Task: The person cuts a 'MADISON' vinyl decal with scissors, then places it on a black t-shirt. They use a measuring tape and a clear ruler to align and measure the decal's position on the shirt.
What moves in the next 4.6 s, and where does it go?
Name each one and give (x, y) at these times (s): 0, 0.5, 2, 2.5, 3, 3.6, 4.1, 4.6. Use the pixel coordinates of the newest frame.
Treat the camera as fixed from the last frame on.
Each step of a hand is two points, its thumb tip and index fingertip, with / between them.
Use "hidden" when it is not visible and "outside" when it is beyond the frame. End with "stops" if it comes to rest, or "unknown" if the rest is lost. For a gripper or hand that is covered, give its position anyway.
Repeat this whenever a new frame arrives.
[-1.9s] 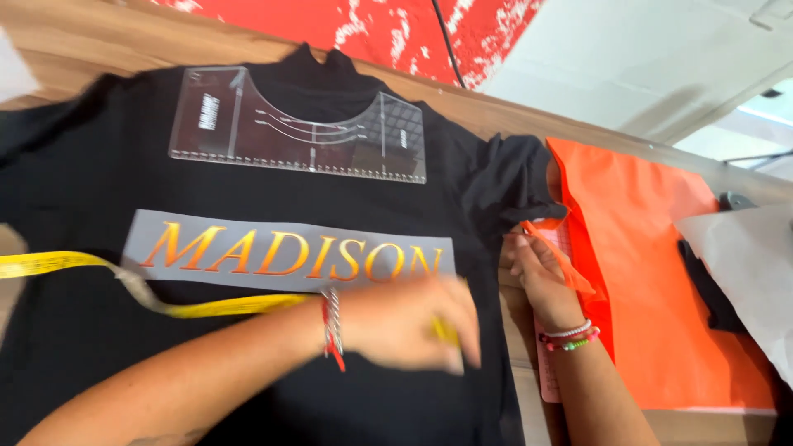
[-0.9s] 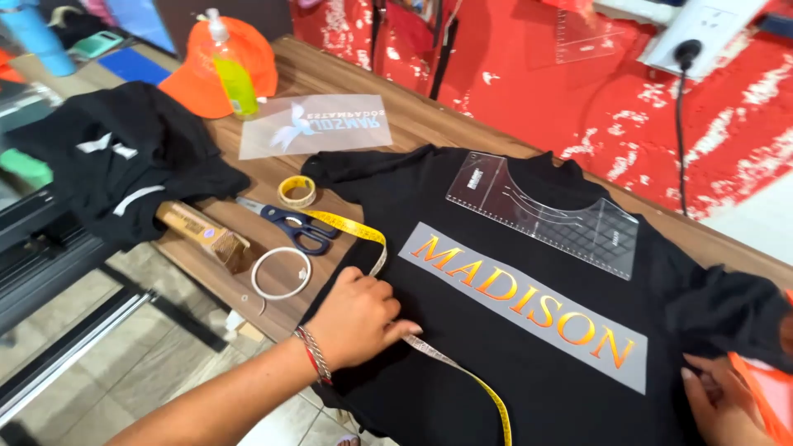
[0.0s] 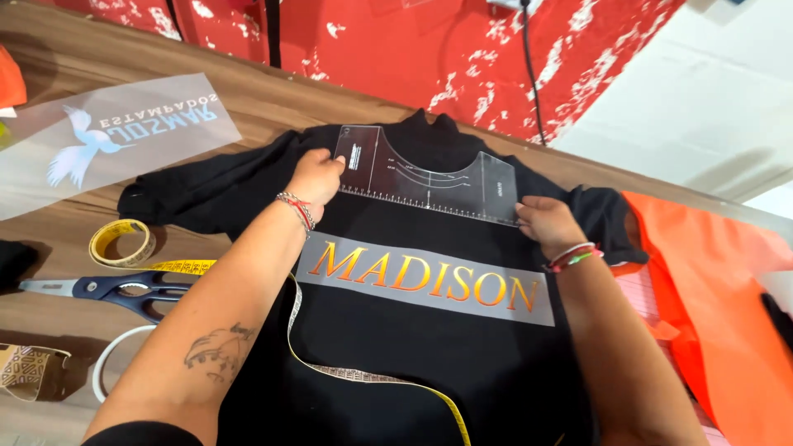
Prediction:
clear t-shirt alignment ruler: (428, 188) (439, 238) (438, 237) (434, 239) (434, 237) stops
left hand: (348, 157)/(332, 154) (326, 225)/(327, 205) (332, 242)/(329, 211) stops
right hand: (514, 206)/(521, 199) (534, 266)/(536, 247) (529, 270)/(532, 251) (527, 271)/(532, 249) (535, 284)/(539, 255) (516, 325)/(511, 314) stops

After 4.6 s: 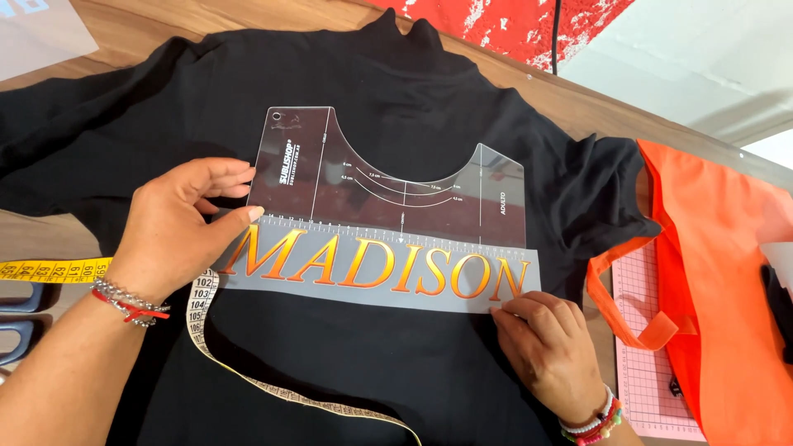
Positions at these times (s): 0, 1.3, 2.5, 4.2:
MADISON vinyl decal: (382, 268) (385, 269) (398, 257) (395, 277)
left hand: (254, 213)/(253, 173) (259, 214)/(255, 173) (255, 290)/(241, 266) unknown
right hand: (500, 320)/(494, 309) (503, 320)/(513, 262) (507, 305)/(516, 260) (463, 362)/(446, 314)

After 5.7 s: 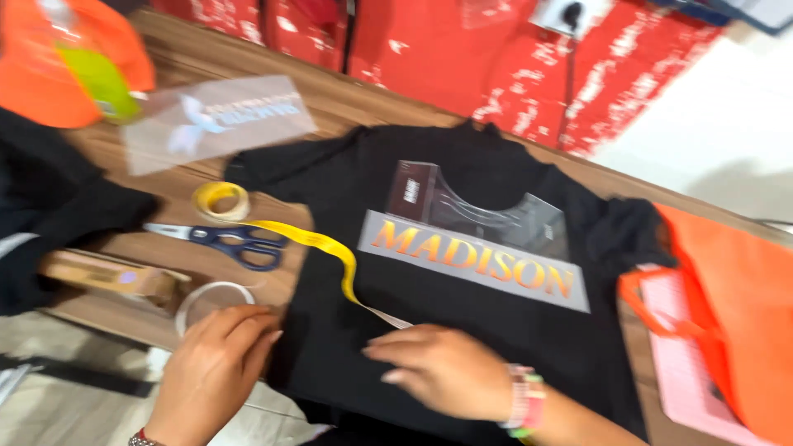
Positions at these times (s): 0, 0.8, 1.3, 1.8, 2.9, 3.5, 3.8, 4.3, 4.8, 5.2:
yellow measuring tape: (348, 279) (363, 313) (345, 274) (415, 333) (405, 283) (422, 251) (421, 255) stops
left hand: (275, 335)/(275, 320) (518, 410)/(500, 407) (461, 311)/(470, 285) (433, 315)/(444, 307) (434, 269)/(440, 260) (443, 243)/(443, 233) (435, 249)/(438, 238) (434, 245)/(435, 239) stops
right hand: (387, 377)/(368, 354) (629, 428)/(619, 423) (610, 308)/(609, 296) (605, 324)/(606, 311) (614, 315)/(621, 307) (621, 287)/(627, 283) (620, 286)/(623, 280) (617, 293)/(621, 287) (619, 302)/(610, 279) (622, 305)/(612, 282)

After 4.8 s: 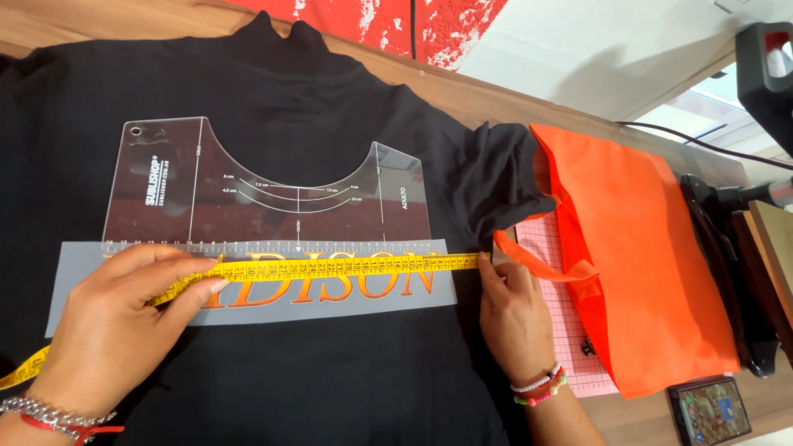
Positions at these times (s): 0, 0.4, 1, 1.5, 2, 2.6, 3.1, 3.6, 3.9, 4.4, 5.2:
yellow measuring tape: (229, 271) (229, 273) (228, 266) (234, 265) (237, 265) (243, 263) (241, 263) (242, 262) (244, 262) (238, 254) outside
left hand: (212, 284)/(213, 267) (210, 283)/(213, 264) (208, 280)/(212, 260) (215, 272)/(213, 249) (218, 272)/(217, 252) (221, 277)/(221, 252) (219, 276)/(219, 252) (220, 279)/(219, 256) (220, 275)/(220, 255) (225, 274)/(228, 274) outside
right hand: (493, 281)/(481, 254) (496, 284)/(484, 256) (495, 286)/(487, 257) (496, 281)/(488, 253) (496, 281)/(490, 252) (499, 279)/(493, 252) (498, 278)/(492, 257) (497, 280)/(493, 257) (498, 280)/(494, 258) (465, 244)/(464, 229) (349, 341)/(351, 332)

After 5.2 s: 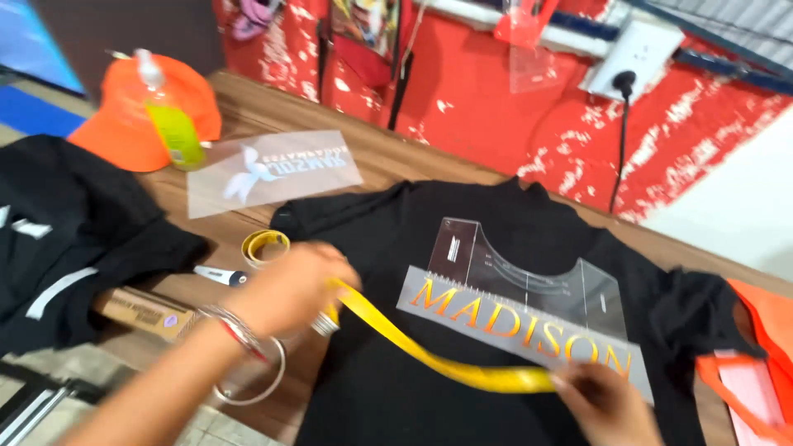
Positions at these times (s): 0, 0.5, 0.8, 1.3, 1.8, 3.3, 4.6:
yellow measuring tape: (349, 297) (269, 231) (244, 219) (265, 210) stops
MADISON vinyl decal: (523, 328) (523, 328) (523, 328) (523, 328) (523, 328) (523, 328) (501, 300)
black t-shirt: (508, 365) (508, 365) (508, 365) (504, 363) (486, 354) (511, 363) (493, 350)
left hand: (341, 294)/(353, 293) (232, 184)/(244, 189) (322, 242)/(343, 242) (335, 234)/(366, 221) (349, 209)/(377, 195) (397, 364)/(373, 323) (461, 332)/(447, 279)
right hand: (557, 377)/(557, 373) (421, 308)/(422, 303) (400, 310)/(402, 301) (360, 370)/(375, 311) (331, 359)/(355, 295) outside/(628, 429) (598, 386)/(614, 390)

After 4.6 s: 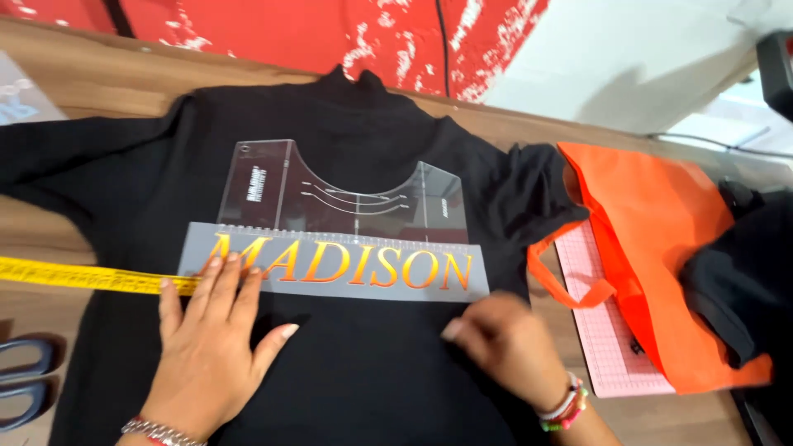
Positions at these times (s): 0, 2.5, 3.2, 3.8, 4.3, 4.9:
MADISON vinyl decal: (341, 264) (336, 264) (337, 268) (368, 265) (366, 261) (361, 269)
left hand: (292, 333)/(255, 273) (259, 262)/(287, 249) (209, 318)/(246, 284) (243, 299)/(255, 284) (233, 308)/(250, 295) (242, 312)/(252, 299)
right hand: (455, 328)/(470, 324) (461, 316)/(453, 299) (479, 314)/(454, 294) (488, 295)/(463, 279) (484, 296)/(459, 284) (479, 305)/(458, 287)

